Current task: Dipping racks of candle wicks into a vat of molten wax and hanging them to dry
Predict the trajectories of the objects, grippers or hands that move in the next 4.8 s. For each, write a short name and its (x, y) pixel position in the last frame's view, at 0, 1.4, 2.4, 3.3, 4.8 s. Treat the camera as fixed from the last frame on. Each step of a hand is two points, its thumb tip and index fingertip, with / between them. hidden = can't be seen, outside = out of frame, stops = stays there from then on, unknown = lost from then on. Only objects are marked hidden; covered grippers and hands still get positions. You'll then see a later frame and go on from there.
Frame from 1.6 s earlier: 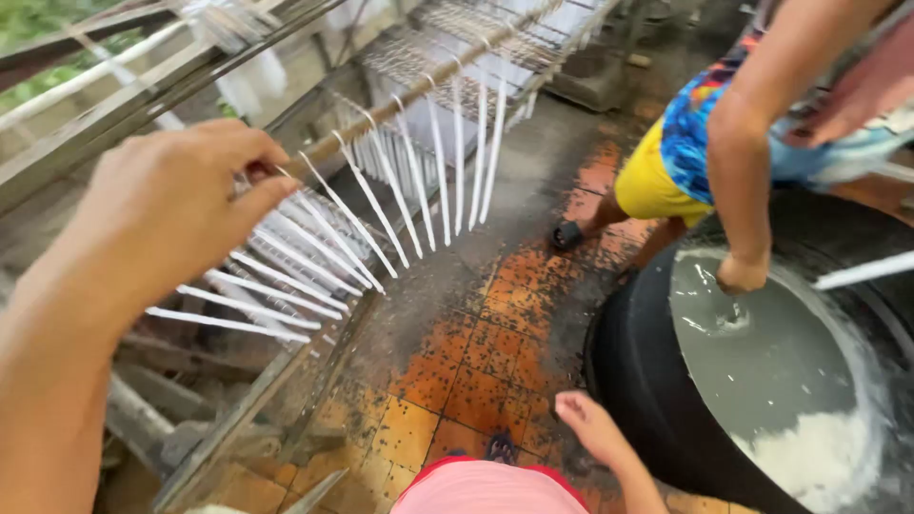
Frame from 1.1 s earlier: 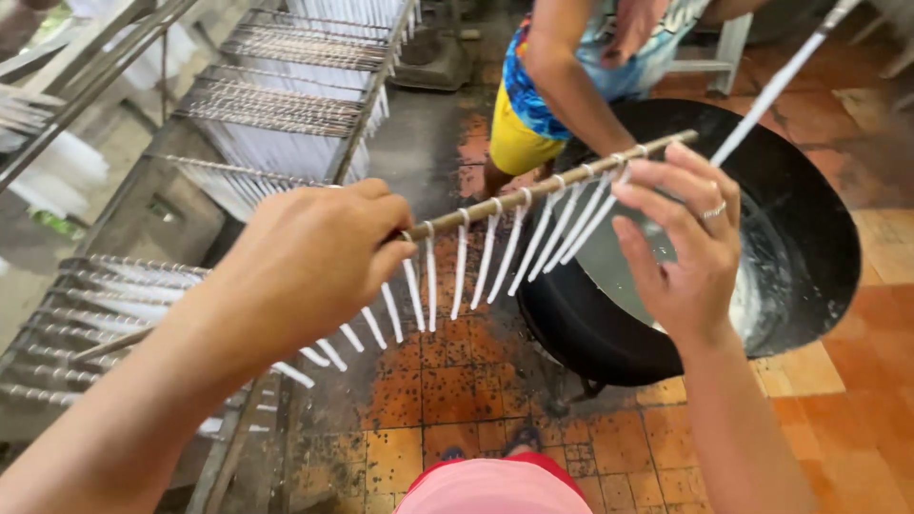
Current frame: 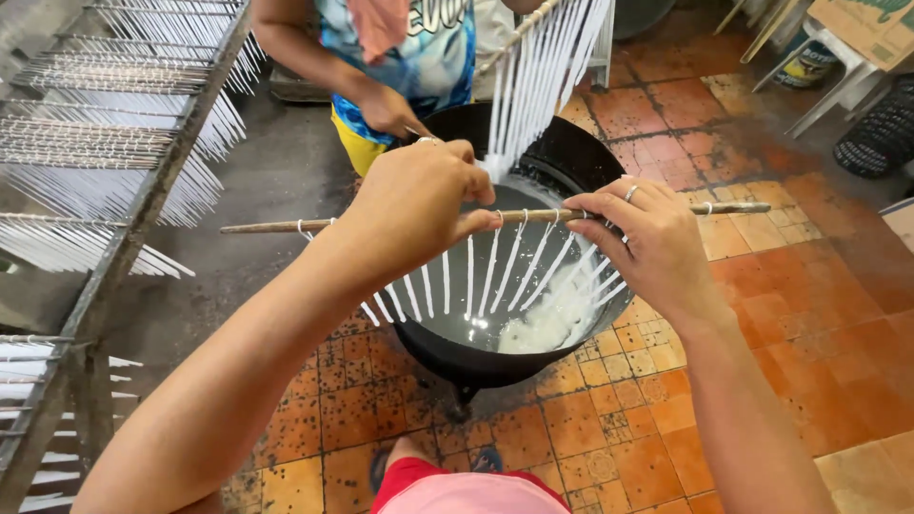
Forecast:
wooden rod with hanging white candle wicks: (507, 216) (542, 234) (495, 216) (483, 272) (585, 178)
left hand: (490, 217)/(480, 209) (539, 243)/(528, 238) (488, 227)/(484, 221) (477, 280)/(475, 277) (572, 187)/(559, 183)
right hand: (571, 218)/(571, 204) (563, 297)/(568, 307) (563, 291)/(569, 303) (562, 288)/(568, 300) (612, 176)/(607, 165)

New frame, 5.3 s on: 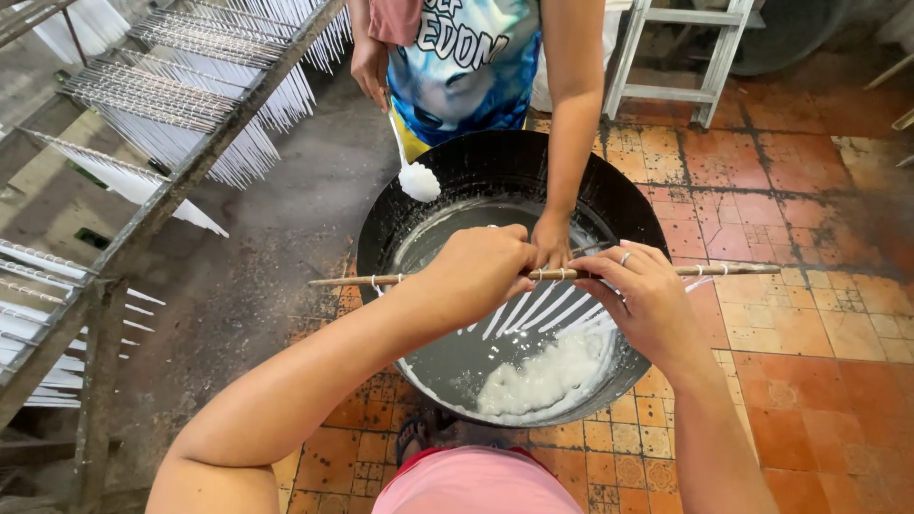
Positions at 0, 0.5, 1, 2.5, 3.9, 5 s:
wooden rod with hanging white candle wicks: (546, 274) (530, 315) (517, 289) (502, 271) (538, 285) (526, 314)
left hand: (529, 285)/(520, 275) (523, 322)/(511, 315) (510, 295)/(501, 292) (489, 270)/(484, 272) (526, 294)/(516, 285) (518, 321)/(507, 314)
right hand: (577, 280)/(573, 266) (584, 360)/(567, 365) (521, 371)/(534, 390) (526, 375)/(541, 405) stops

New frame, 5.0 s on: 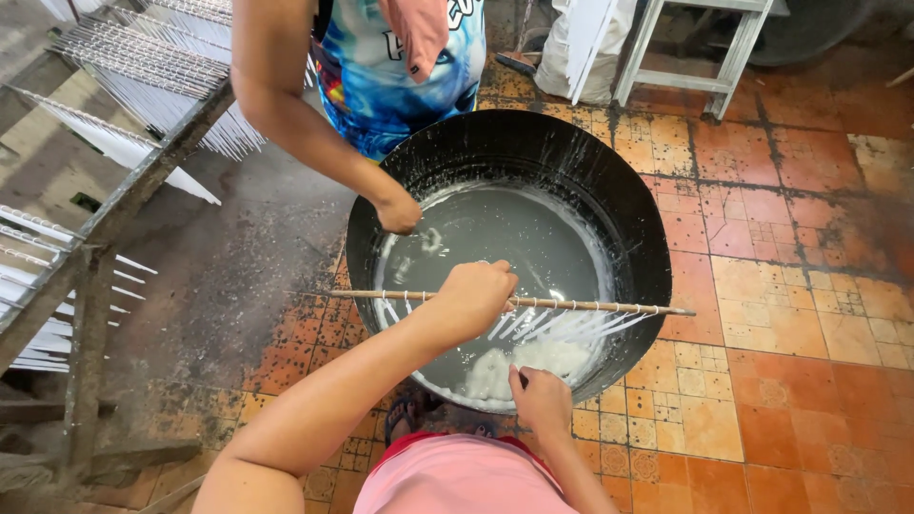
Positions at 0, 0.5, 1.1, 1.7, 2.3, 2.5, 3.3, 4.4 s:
wooden rod with hanging white candle wicks: (517, 301) (515, 302) (516, 305) (517, 304) (506, 245) (501, 218) (481, 269) (541, 198)
left hand: (508, 308)/(498, 301) (509, 311)/(500, 301) (507, 312)/(496, 304) (511, 310)/(499, 302) (500, 251)/(493, 241) (493, 222)/(488, 217) (473, 275)/(472, 268) (527, 210)/(517, 194)

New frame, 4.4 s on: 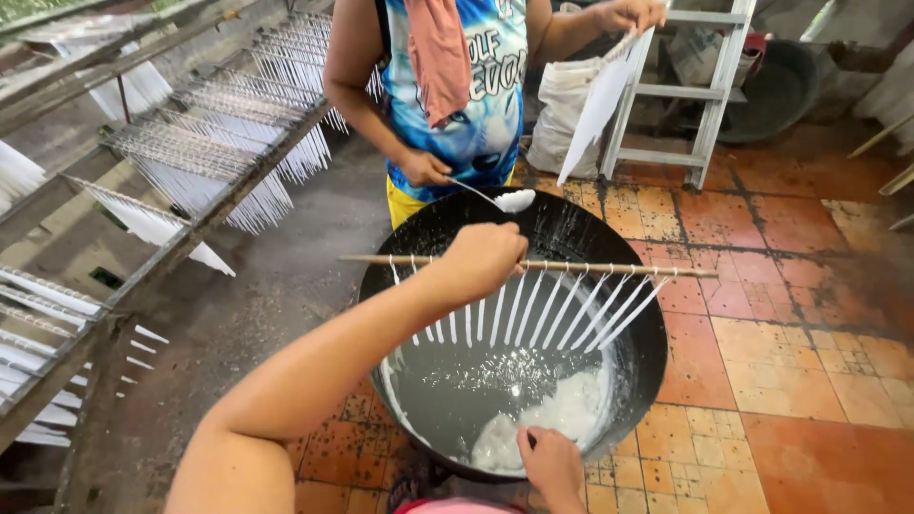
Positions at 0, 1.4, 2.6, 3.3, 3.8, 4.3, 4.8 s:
wooden rod with hanging white candle wicks: (531, 264) (544, 311) (508, 360) (492, 332) (486, 351) (493, 309) (524, 273)
left hand: (519, 275)/(509, 261) (535, 323)/(523, 309) (503, 368)/(491, 363) (485, 339)/(480, 332) (474, 356)/(474, 351) (490, 314)/(480, 311) (510, 279)/(501, 274)
right hand: (520, 428)/(530, 458) (522, 429)/(529, 460) (516, 427)/(529, 463) (519, 432)/(526, 455) (517, 425)/(520, 449) (516, 427)/(527, 458) (561, 277)/(568, 249)

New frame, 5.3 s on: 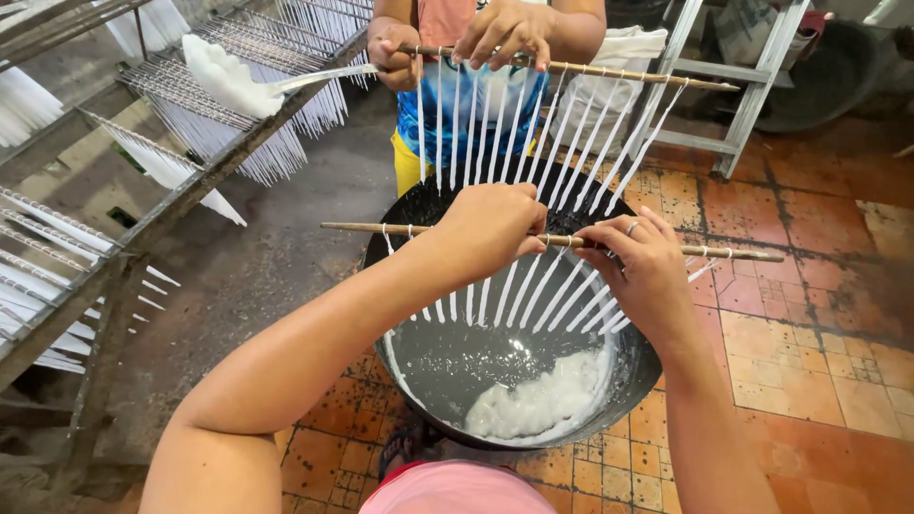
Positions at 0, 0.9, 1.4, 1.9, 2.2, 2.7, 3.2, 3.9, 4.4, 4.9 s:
wooden rod with hanging white candle wicks: (553, 240) (516, 255) (503, 323) (503, 310) (513, 286) (540, 230) (544, 198) (542, 195) (528, 230) (517, 282)
left hand: (538, 246)/(526, 239) (509, 262)/(501, 256) (497, 326)/(492, 324) (497, 315)/(490, 311) (507, 290)/(500, 286) (527, 239)/(521, 233) (531, 206)/(523, 196) (527, 210)/(512, 199) (517, 246)/(508, 233) (505, 288)/(500, 277)
right hand: (579, 250)/(581, 234) (539, 388)/(544, 369) (543, 374)/(541, 368) (540, 385)/(539, 381) (536, 389)/(539, 380) (618, 246)/(622, 226) (618, 217)/(621, 196) (628, 210)/(628, 192) (560, 345)/(550, 336) (525, 390)/(522, 382)

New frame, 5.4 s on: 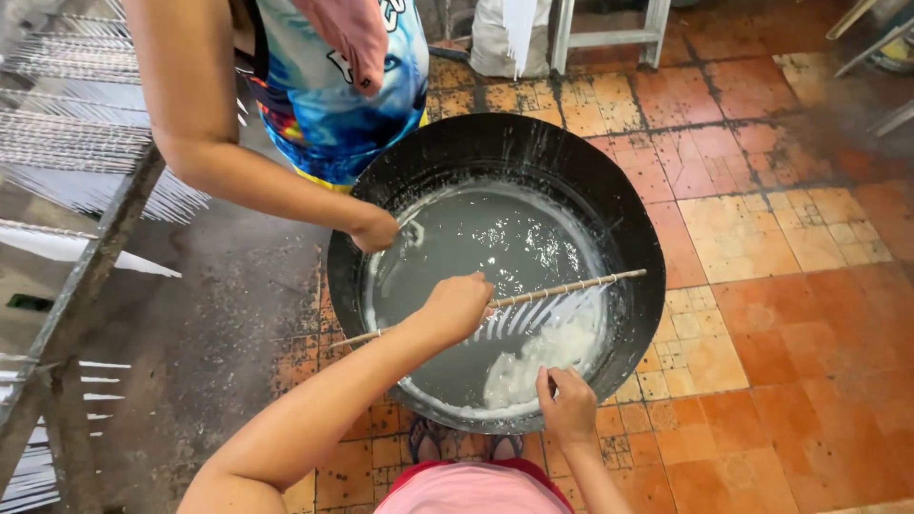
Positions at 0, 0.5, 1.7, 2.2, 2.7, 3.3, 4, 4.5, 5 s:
wooden rod with hanging white candle wicks: (497, 303) (486, 306) (473, 283) (476, 289) (472, 282) (486, 247) (549, 219) (547, 220) (514, 231)
left hand: (490, 313)/(481, 306) (478, 315)/(467, 306) (463, 289)/(462, 290) (469, 297)/(466, 294) (464, 290)/(461, 286) (480, 262)/(471, 253) (530, 236)/(512, 228) (526, 229)/(507, 226) (514, 247)/(491, 231)

